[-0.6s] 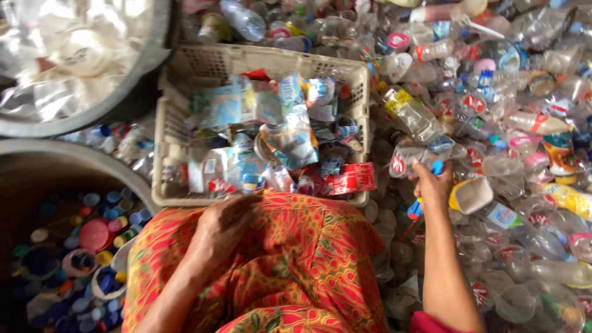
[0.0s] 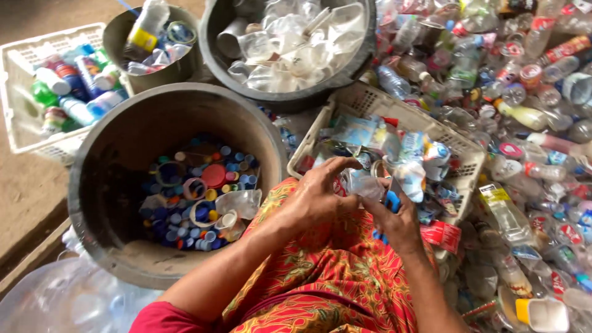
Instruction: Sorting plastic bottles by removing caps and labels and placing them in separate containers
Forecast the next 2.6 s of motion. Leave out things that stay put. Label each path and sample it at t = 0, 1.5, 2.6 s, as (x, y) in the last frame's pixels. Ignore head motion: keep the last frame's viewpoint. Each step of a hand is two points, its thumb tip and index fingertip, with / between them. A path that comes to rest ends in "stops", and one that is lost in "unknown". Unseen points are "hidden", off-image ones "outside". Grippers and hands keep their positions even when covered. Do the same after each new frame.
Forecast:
clear plastic cup with red label: (362, 185) (261, 171) (275, 180)
blue utility knife: (388, 209) hidden (308, 169)
left hand: (357, 201)/(362, 164) (256, 154)/(255, 150) (294, 201)/(268, 148)
right hand: (366, 199)/(370, 189) (275, 177)/(262, 150) (281, 169)/(287, 159)

